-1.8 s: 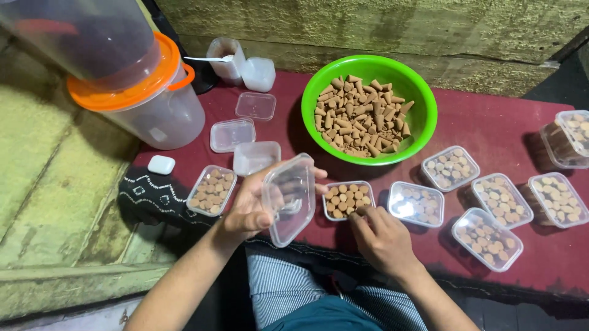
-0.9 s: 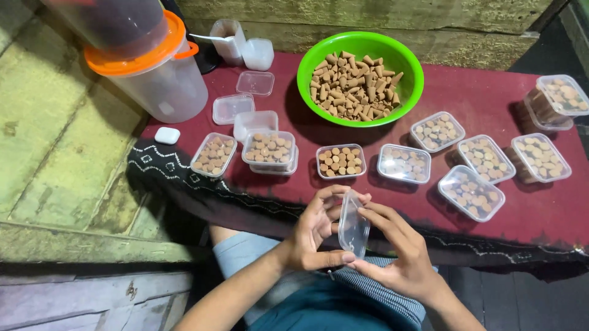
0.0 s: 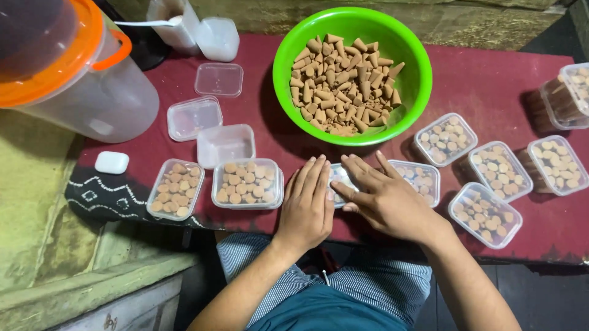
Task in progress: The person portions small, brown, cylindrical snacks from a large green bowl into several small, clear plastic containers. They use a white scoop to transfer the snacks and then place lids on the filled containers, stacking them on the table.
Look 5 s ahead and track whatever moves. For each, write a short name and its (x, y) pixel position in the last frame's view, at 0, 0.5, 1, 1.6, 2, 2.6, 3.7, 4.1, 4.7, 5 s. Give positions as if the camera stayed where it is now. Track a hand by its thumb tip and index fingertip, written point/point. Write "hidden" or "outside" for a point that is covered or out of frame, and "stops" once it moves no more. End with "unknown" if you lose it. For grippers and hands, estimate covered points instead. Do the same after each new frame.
clear plastic lid: (339, 182) (340, 182) (341, 197) (455, 173) (480, 51) (455, 44) hidden hidden hidden hidden
small clear container of snacks: (339, 187) (340, 187) (340, 200) (452, 176) (474, 62) (454, 47) (442, 55) stops
small clear container of snacks: (576, 90) (576, 90) (576, 90) (576, 90) (576, 90) (576, 90) (459, 42) (464, 40) (464, 36) (459, 35)
left hand: (329, 194)/(329, 164) (332, 197)/(331, 163) (343, 218)/(334, 174) (398, 229)/(378, 169) (358, 204)/(353, 171) (354, 197)/(351, 166) stops
right hand: (344, 210)/(332, 186) (349, 206)/(331, 185) (362, 211)/(344, 191) (480, 185)/(482, 174) (482, 79)/(490, 50) (467, 73)/(454, 47) (474, 50)/(478, 22) (475, 58)/(484, 12) (462, 54)/(487, 12) (428, 53)/(490, 11)

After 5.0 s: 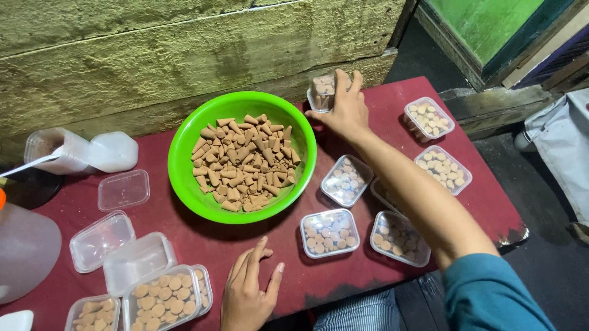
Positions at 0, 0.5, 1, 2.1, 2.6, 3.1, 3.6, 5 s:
small clear container of snacks: (428, 120) (428, 120) (428, 120) (429, 117) (376, 95) stops
small clear container of snacks: (442, 171) (442, 171) (442, 171) (442, 171) (442, 171) (442, 171) (436, 158) (372, 84)
right hand: (306, 113)/(338, 72) (314, 114)/(344, 77) (305, 112)/(335, 77) (413, 136)/(437, 107) (391, 112)/(378, 99) (405, 130)/(415, 104) (438, 183)/(447, 142) (352, 113)/(373, 72)

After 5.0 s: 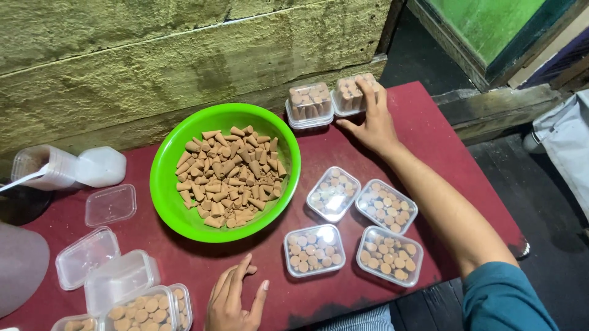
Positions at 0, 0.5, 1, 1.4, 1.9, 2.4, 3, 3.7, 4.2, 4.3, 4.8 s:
small clear container of snacks: (309, 102) (309, 102) (309, 102) (309, 102) (309, 102) (305, 101) (302, 104) (299, 106) (298, 107) (299, 108) (306, 105)
right hand: (338, 122)/(357, 80) (340, 119)/(357, 81) (334, 120)/(359, 79) (335, 121)/(366, 75) (323, 119)/(324, 113) (304, 119)/(284, 104) (299, 121)/(280, 94) (306, 112)/(288, 98) (304, 119)/(283, 97) (302, 128)/(281, 96) (315, 154)/(311, 124)

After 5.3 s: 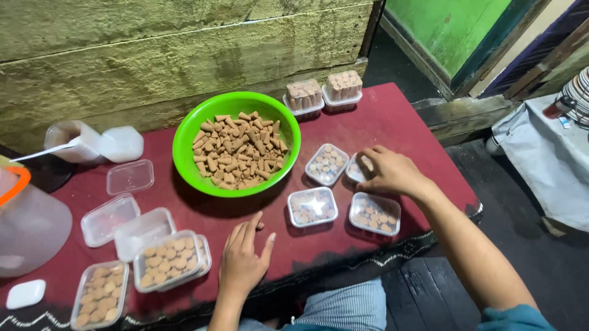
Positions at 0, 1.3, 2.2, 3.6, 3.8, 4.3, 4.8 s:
small clear container of snacks: (363, 168) (346, 68) (347, 73) stops
small clear container of snacks: (312, 207) (312, 207) (314, 205) (305, 74) stops
small clear container of snacks: (327, 165) (327, 165) (326, 164) (344, 133) stops
left hand: (272, 237)/(261, 213) (272, 237)/(260, 213) (320, 235)/(315, 201) (309, 90)/(301, 72) (310, 90)/(302, 72) (308, 89)/(306, 74) (311, 85)/(308, 72)
right hand: (357, 189)/(359, 153) (331, 76)/(356, 63) (341, 187)/(324, 156) (344, 148)/(352, 126) (343, 149)/(351, 124) stops

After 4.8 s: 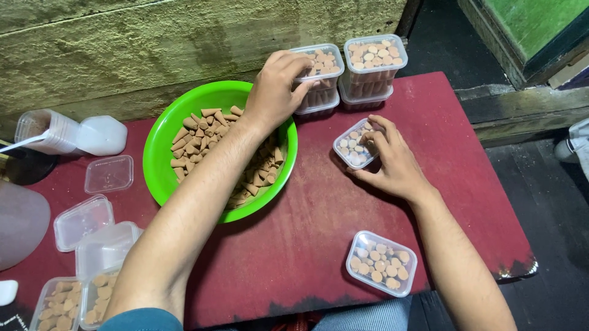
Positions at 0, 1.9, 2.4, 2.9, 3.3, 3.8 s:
small clear container of snacks: (358, 144) (371, 40) (375, 39) (374, 48) stops
small clear container of snacks: (381, 263) (381, 263) (381, 263) (381, 263) (377, 260) (383, 179)
right hand: (350, 172)/(364, 137) (355, 38)/(394, 13) (349, 33)/(398, 12) (366, 188)/(376, 163) (374, 294)/(393, 238) (412, 196)/(391, 162)

